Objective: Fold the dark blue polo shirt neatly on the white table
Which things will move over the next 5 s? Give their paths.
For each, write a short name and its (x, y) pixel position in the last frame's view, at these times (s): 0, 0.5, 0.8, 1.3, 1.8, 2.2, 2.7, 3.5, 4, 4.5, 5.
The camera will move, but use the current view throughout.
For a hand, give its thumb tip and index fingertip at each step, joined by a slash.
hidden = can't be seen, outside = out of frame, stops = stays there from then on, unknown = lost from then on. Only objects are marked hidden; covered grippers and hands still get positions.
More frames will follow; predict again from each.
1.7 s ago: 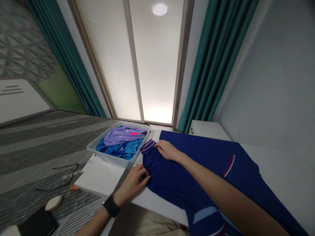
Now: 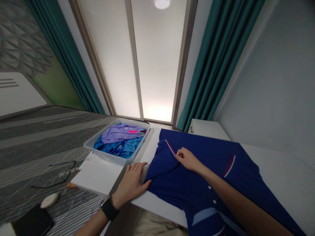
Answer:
left hand: (149, 180)/(148, 165) (151, 179)/(147, 177) (150, 180)/(147, 179) (149, 183)/(148, 184) (159, 137)/(164, 136) (163, 143)/(167, 145) (158, 144)/(159, 146) (158, 144)/(160, 142) (158, 143)/(159, 144) (158, 145)/(160, 145) (159, 180)/(161, 178)
right hand: (176, 155)/(177, 160) (171, 145)/(168, 141) (164, 139)/(164, 141) (169, 143)/(170, 140) (174, 153)/(171, 140) (176, 150)/(171, 140) (180, 150)/(175, 142) (180, 149)/(178, 143) (185, 151)/(182, 147) (185, 152)/(184, 152) (184, 153)/(184, 152)

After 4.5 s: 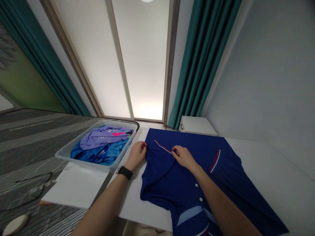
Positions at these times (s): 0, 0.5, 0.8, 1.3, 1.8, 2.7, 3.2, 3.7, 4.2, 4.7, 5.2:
dark blue polo shirt: (192, 163) (194, 164) (193, 163) (192, 164) (194, 170) (193, 166) (193, 165) (192, 166) (192, 165) (192, 163) (193, 162)
left hand: (145, 147)/(147, 146) (145, 186)/(147, 183) (133, 194)/(136, 195) (135, 195)/(135, 198) (136, 194)/(135, 195) (132, 195)/(132, 199) (135, 183)/(134, 187) (136, 187)/(134, 191) (143, 153)/(148, 148) (146, 146)/(149, 145) (146, 145)/(148, 145)
right hand: (173, 152)/(172, 152) (172, 152)/(172, 152) (170, 156)/(170, 151) (167, 160)/(169, 156) (203, 151)/(198, 149) (175, 161)/(176, 164) (166, 158)/(162, 155) (147, 171)/(147, 156) (158, 148)/(155, 143) (158, 142)/(157, 143) (157, 142)/(156, 142)

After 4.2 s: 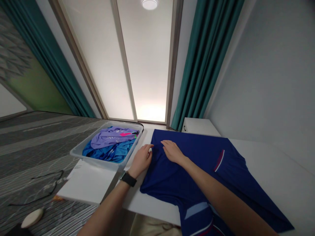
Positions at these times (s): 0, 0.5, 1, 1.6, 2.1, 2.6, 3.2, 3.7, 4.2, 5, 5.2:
left hand: (150, 152)/(154, 147) (152, 145)/(155, 144) (152, 145)/(154, 145) (154, 145)/(156, 144) (163, 161)/(163, 150) (161, 161)/(161, 150) (156, 158)/(157, 150) (156, 156)/(157, 147) (152, 154)/(154, 147) (153, 153)/(155, 146) (157, 159)/(159, 151)
right hand: (164, 147)/(160, 142) (163, 142)/(163, 143) (162, 142)/(161, 142) (170, 158)/(167, 150) (180, 159)/(174, 152) (174, 155)/(167, 150) (158, 157)/(158, 147) (158, 157)/(158, 147) (155, 156)/(157, 146) (154, 186)/(151, 168) (164, 169)/(159, 162)

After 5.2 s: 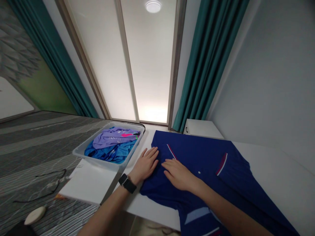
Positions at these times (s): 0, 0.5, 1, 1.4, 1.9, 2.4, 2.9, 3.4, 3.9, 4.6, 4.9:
dark blue polo shirt: (198, 167) (199, 167) (200, 168) (201, 169) (201, 168) (202, 173) (203, 174) stops
left hand: (158, 161)/(160, 152) (157, 177)/(160, 162) (172, 191)/(175, 171) (173, 195)/(175, 172) (172, 195)/(175, 173) (175, 213)/(178, 211) (177, 216)/(180, 207) (167, 224)/(177, 217) (153, 225)/(163, 209) (143, 213)/(153, 202) (150, 204)/(154, 198)
right hand: (165, 171)/(160, 164) (169, 174)/(167, 161) (180, 190)/(174, 173) (180, 203)/(174, 179) (182, 204)/(175, 181) (177, 230)/(178, 211) (195, 217)/(182, 210) (184, 212)/(172, 202) (178, 210)/(170, 193) (172, 223)/(168, 211) (179, 210)/(175, 212)

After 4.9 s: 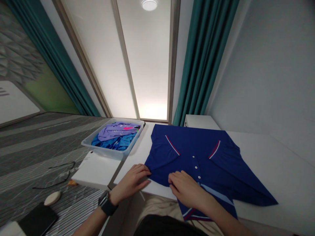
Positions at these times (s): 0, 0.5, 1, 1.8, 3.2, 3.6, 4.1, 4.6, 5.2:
left hand: (149, 180)/(153, 176) (145, 171)/(150, 170) (143, 173)/(147, 174) (149, 179)/(153, 179) (145, 171)/(143, 174) (147, 174)/(152, 163) (143, 182)/(149, 170) (145, 185)/(151, 169) (156, 148)/(158, 139)
right hand: (173, 184)/(170, 185) (175, 181)/(173, 182) (177, 204)/(167, 184) (169, 190)/(169, 188) (160, 171)/(155, 165) (157, 175)/(151, 163) (159, 164)/(154, 159) (157, 157)/(155, 148) (163, 151)/(162, 143)

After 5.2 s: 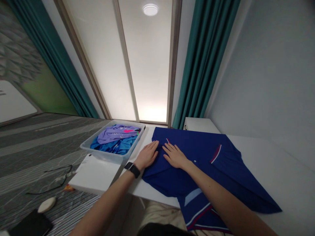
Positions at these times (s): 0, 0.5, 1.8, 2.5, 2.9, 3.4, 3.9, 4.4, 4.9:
left hand: (157, 153)/(159, 143) (156, 157)/(158, 148) (178, 188)/(185, 180) (209, 199)/(213, 194) outside/(242, 226) (227, 216)/(243, 207) (234, 219)/(250, 224) (229, 210)/(251, 210) (232, 203)/(253, 210)
right hand: (164, 155)/(163, 147) (166, 157)/(164, 148) (193, 190)/(183, 187) (242, 191)/(227, 186) (250, 197)/(233, 190) (259, 199)/(245, 197) (282, 213)/(263, 203) (266, 208)/(261, 210) (259, 210)/(251, 207)

